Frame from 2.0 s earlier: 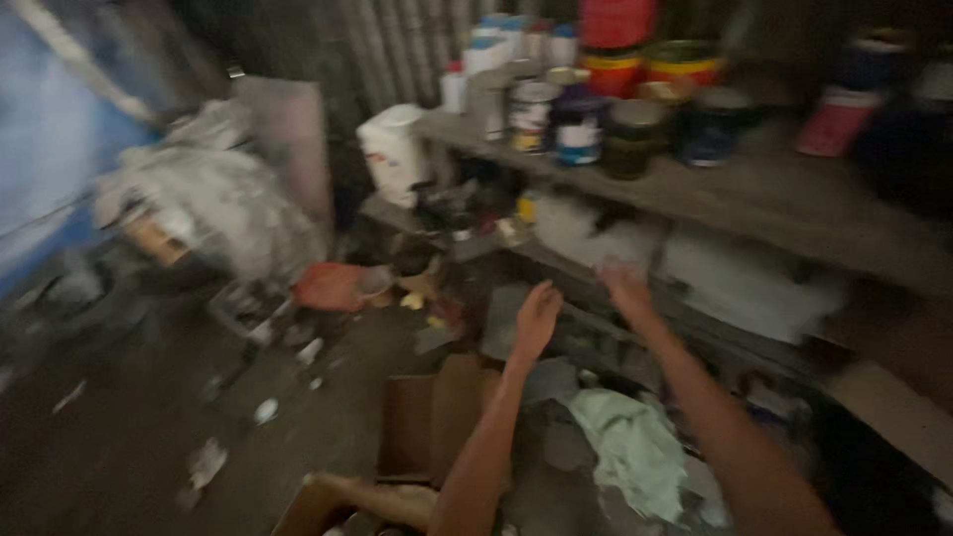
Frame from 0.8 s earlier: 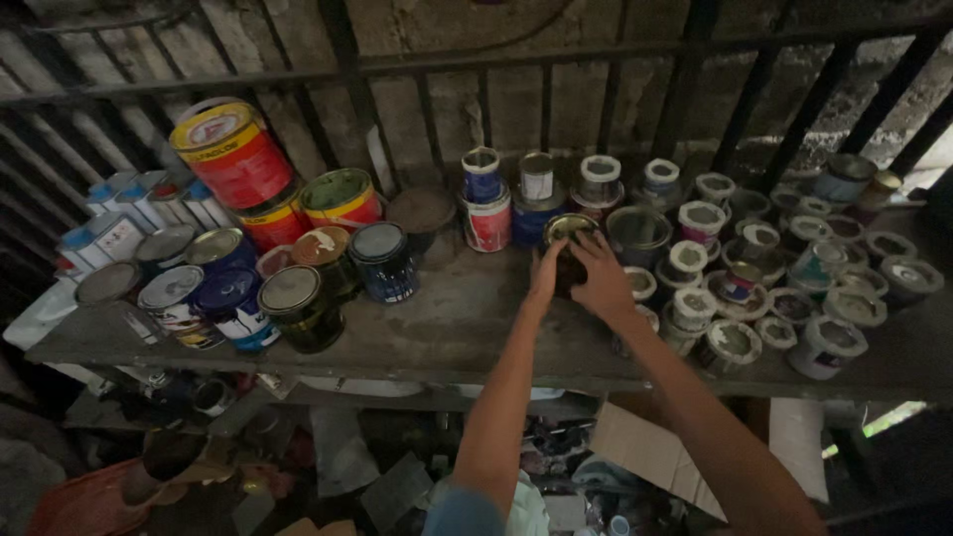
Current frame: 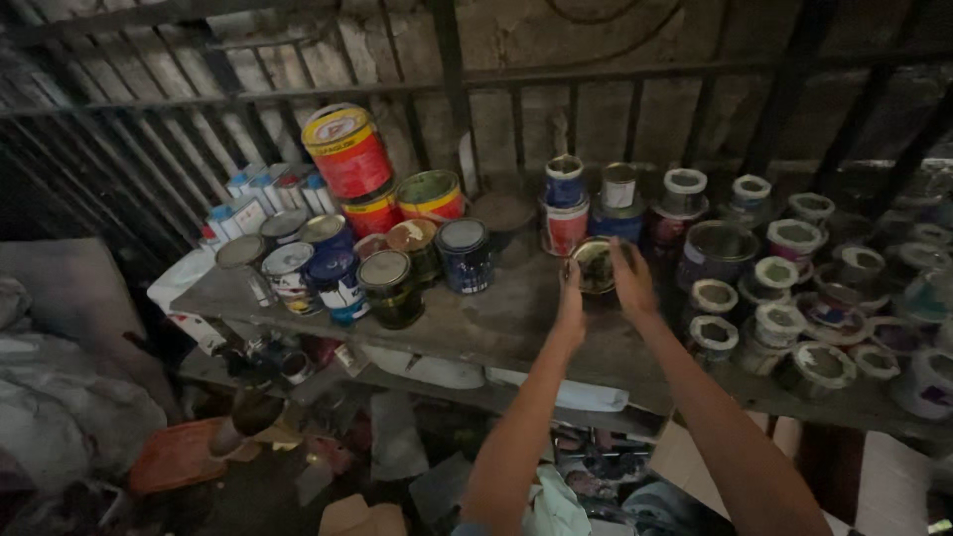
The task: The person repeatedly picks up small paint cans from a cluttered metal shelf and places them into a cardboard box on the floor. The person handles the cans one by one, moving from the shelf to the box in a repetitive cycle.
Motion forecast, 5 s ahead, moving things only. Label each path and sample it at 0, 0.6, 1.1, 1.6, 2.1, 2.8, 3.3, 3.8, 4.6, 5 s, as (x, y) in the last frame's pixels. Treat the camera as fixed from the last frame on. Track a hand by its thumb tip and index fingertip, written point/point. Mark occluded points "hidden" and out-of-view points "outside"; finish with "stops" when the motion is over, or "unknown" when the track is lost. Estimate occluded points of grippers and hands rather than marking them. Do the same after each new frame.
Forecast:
dark can with shiny gold lid: (596, 270) (408, 360) outside outside outside outside outside outside outside outside
left hand: (571, 261)/(573, 257) (387, 354)/(375, 331) outside outside outside outside outside outside outside (341, 465)/(347, 434)
right hand: (618, 239)/(621, 239) (434, 315)/(423, 314) outside outside outside outside outside outside outside (418, 416)/(425, 399)

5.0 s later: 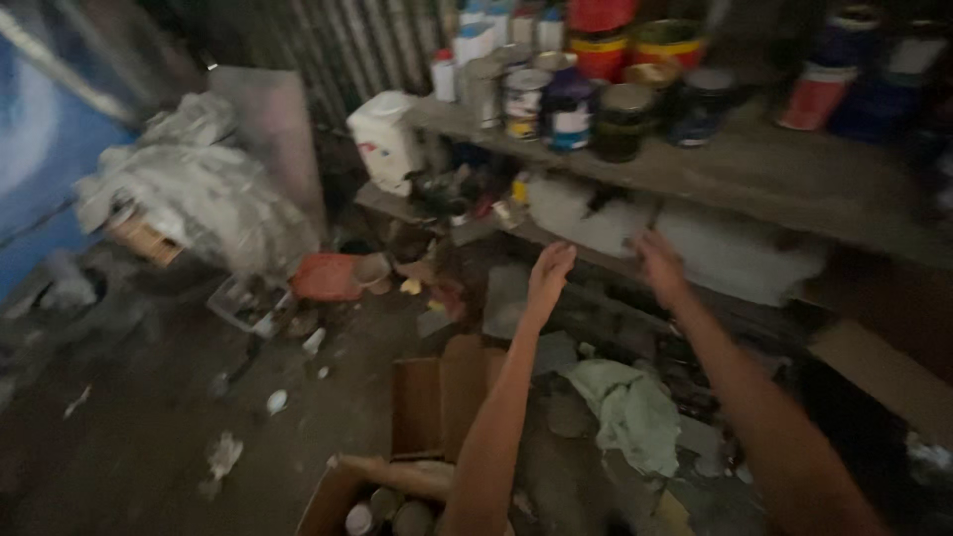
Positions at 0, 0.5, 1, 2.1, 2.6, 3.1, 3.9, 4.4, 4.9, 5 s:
dark blue can with gray lid: (701, 106) (701, 106) (701, 109) (463, 275) (314, 519) outside outside outside outside outside
left hand: (565, 257)/(561, 244) (686, 148)/(678, 147) (674, 121)/(671, 125) (440, 288)/(423, 281) outside/(284, 535) outside outside outside outside (422, 500)/(404, 495)
right hand: (642, 235)/(639, 231) (728, 134)/(737, 129) (680, 135)/(720, 105) (493, 250)/(488, 245) (326, 494)/(335, 481) outside/(402, 532) outside outside (412, 529)/(402, 510) (414, 492)/(409, 471)

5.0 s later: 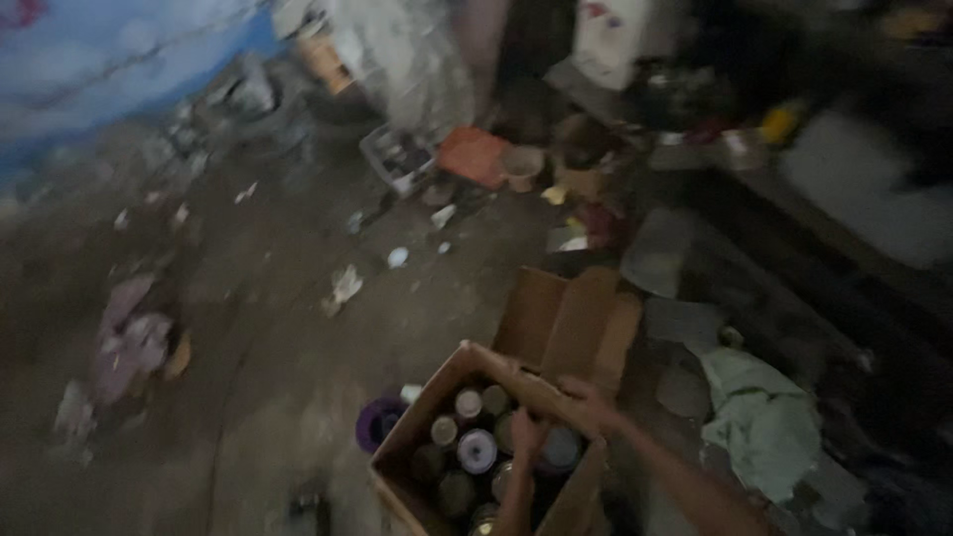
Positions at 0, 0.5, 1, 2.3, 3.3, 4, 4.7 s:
olive can with beige lid: outside outside outside (671, 223) (488, 461) (497, 469) (499, 470)
left hand: (560, 406)/(538, 392) (773, 218)/(791, 218) outside (673, 228)/(634, 221) (454, 452)/(462, 434) (474, 455)/(475, 461) (487, 465)/(481, 455)
right hand: (557, 397)/(553, 374) (952, 212)/(949, 210) outside (743, 220)/(711, 212) (477, 412)/(474, 433) (494, 430)/(500, 454) (493, 435)/(503, 438)

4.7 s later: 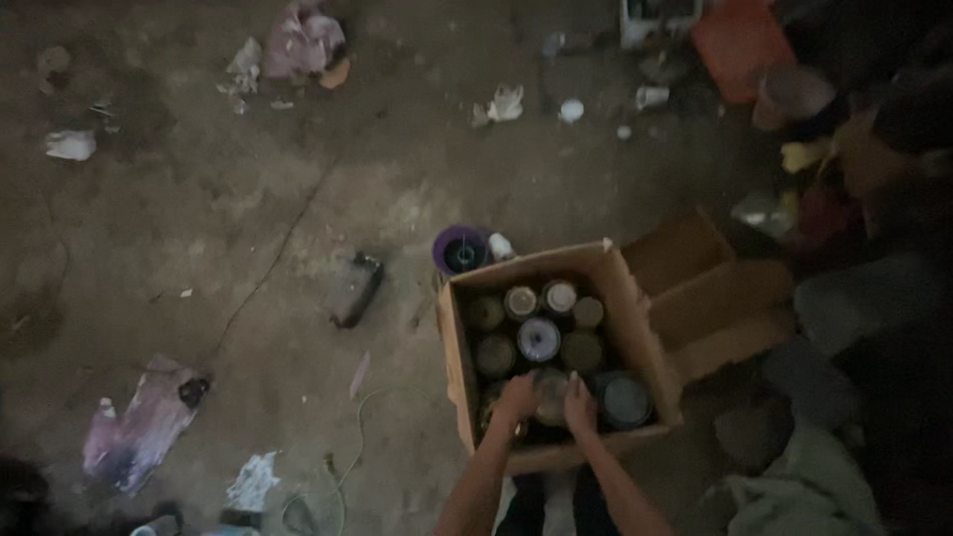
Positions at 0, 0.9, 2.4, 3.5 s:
left hand: (545, 388)/(544, 373) (547, 397)/(550, 382) outside unknown
right hand: (572, 369)/(573, 375) (575, 380)/(576, 387) outside unknown

